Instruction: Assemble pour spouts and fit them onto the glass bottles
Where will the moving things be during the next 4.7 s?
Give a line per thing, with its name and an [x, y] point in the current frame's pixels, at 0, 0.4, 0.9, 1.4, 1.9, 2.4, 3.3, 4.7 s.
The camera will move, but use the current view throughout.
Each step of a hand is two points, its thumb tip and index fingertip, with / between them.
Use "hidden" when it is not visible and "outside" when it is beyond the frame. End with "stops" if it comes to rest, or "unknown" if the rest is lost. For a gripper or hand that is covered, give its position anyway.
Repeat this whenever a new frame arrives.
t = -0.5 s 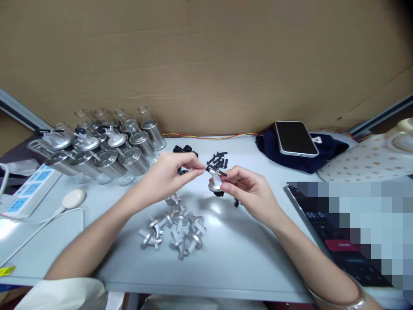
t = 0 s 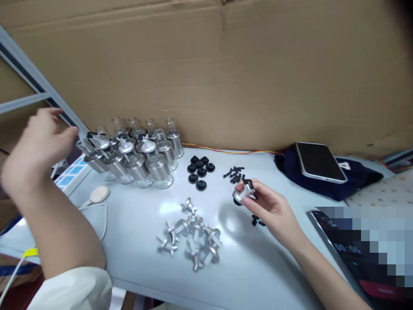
assembled silver and black pour spout: [243, 194] [218, 197] [168, 180] [185, 172] hidden hidden [289, 201] [256, 215]
glass bottle with steel sleeve: [97, 162] [92, 167] [65, 193] [153, 179] [219, 213] [241, 230] [243, 230] [235, 237]
left hand: [81, 123]/[63, 111] [105, 145]/[90, 146] [75, 165]/[70, 156] [154, 164]/[156, 157] [242, 208]/[240, 185] [269, 237]/[270, 218] [282, 244]/[269, 224] [271, 250]/[256, 243]
right hand: [240, 196]/[238, 194] [213, 187]/[217, 198] [159, 176]/[159, 162] [174, 166]/[174, 166] [229, 194]/[218, 192] [241, 204]/[250, 220] [287, 182]/[294, 199] [249, 202]/[266, 231]

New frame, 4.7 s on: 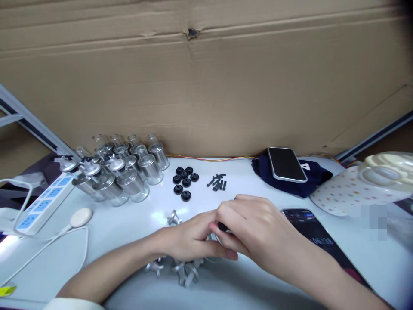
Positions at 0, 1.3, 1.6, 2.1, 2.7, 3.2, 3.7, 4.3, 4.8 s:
assembled silver and black pour spout: [223, 227] [223, 233] [224, 233] [224, 230] [191, 176] [139, 164] [132, 168] stops
glass bottle with steel sleeve: [213, 247] [220, 249] [220, 249] [219, 247] [178, 208] [139, 189] [135, 192] stops
glass bottle with steel sleeve: hidden hidden hidden hidden hidden hidden hidden [116, 158] outside
glass bottle with steel sleeve: [150, 168] [150, 168] [150, 168] [150, 168] [150, 168] [150, 168] [150, 168] [151, 161] [154, 193]
left hand: [237, 257]/[226, 252] [224, 223]/[230, 250] [225, 221]/[234, 251] [218, 229]/[239, 241] [111, 146]/[105, 122] [98, 143]/[109, 150] [112, 147]/[119, 153] [128, 155]/[121, 158] outside
right hand: [213, 218]/[230, 241] [229, 226]/[206, 222] [224, 223]/[206, 219] [229, 235]/[208, 214] [186, 185]/[186, 168] [140, 176]/[139, 162] [153, 149]/[141, 148] [147, 150]/[149, 148] [147, 176]/[155, 173]

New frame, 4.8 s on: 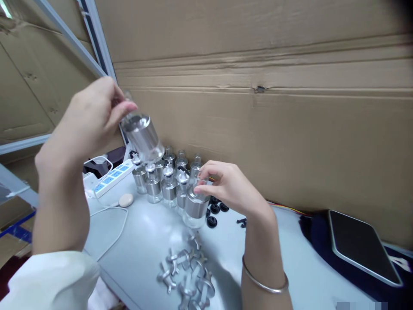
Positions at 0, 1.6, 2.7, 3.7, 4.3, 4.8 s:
glass bottle with steel sleeve: [143, 138] [165, 194] stops
glass bottle with steel sleeve: [196, 205] [183, 201] stops
glass bottle with steel sleeve: hidden hidden [109, 185] [150, 183] stops
glass bottle with steel sleeve: hidden hidden [85, 180] [136, 180] [134, 177] [134, 177]
left hand: [138, 105]/[132, 109] [159, 162]/[156, 163] [111, 163]/[99, 163] [149, 173]/[147, 168] [122, 210]/[127, 204] [135, 185]/[115, 163]
right hand: [194, 189]/[203, 189] [195, 170]/[194, 171] [191, 168]/[188, 174] [189, 170]/[187, 175] [188, 169]/[187, 175] [179, 183]/[197, 156]

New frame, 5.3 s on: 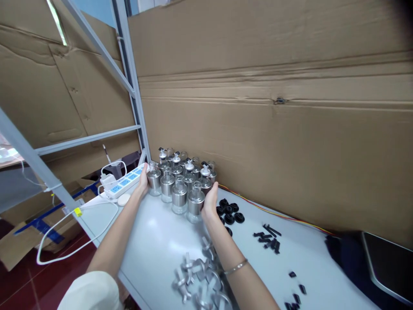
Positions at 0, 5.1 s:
left hand: [150, 162]/[156, 164] outside

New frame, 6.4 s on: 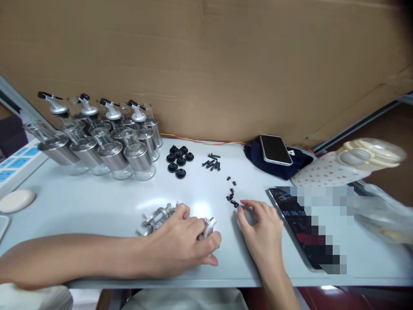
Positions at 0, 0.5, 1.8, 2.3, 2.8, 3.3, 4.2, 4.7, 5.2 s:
silver spout body: [208, 227] [211, 231] [213, 244] [213, 237] [213, 241] [216, 236] [214, 216] [218, 213] [190, 239]
small black spout cap: [236, 205] [230, 212] [219, 226] [219, 222] [218, 226] [222, 216] hidden hidden hidden
black ribbed stopper: [181, 173] [181, 173] [181, 173] [181, 173] [181, 173] [181, 173] [181, 173] [188, 174] [187, 186]
left hand: [218, 260]/[215, 237] [221, 255]/[219, 239] [218, 265]/[216, 249] [209, 249]/[213, 244] [207, 255]/[213, 247] [212, 248]/[214, 237] [179, 171]/[186, 167] [185, 172]/[187, 173] [186, 176]/[188, 186]
right hand: [242, 207]/[240, 205] [229, 214]/[230, 213] [219, 249]/[220, 230] [202, 251]/[223, 231] [203, 255]/[223, 238] [215, 242]/[226, 225] [213, 223]/[220, 203] [222, 216]/[222, 216] [194, 227]/[192, 239]

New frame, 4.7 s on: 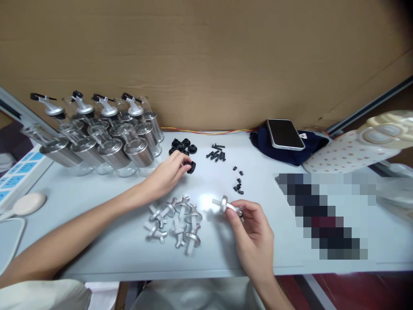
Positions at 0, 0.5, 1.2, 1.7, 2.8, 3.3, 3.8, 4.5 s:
silver spout body: [225, 205] [198, 232] [194, 202] [230, 202] [220, 206] [220, 207] [220, 211] [222, 207]
black ribbed stopper: [191, 167] [190, 179] [182, 191] [213, 220] [207, 202] [209, 205] [210, 206] [213, 205]
pile of silver spout bodies: [176, 221] [171, 217] [182, 194] [178, 185] stops
left hand: [188, 166]/[190, 166] [189, 170]/[192, 179] [182, 188]/[184, 188] [209, 212]/[208, 218] [212, 207]/[206, 202] [216, 211]/[209, 207] [216, 211]/[208, 210] [217, 215]/[212, 210]
right hand: [229, 208]/[230, 207] [201, 221]/[199, 232] [198, 191]/[197, 199] [235, 199]/[233, 202] [227, 206]/[221, 208] [225, 207]/[220, 210] [224, 210]/[220, 215] [227, 206]/[221, 194]

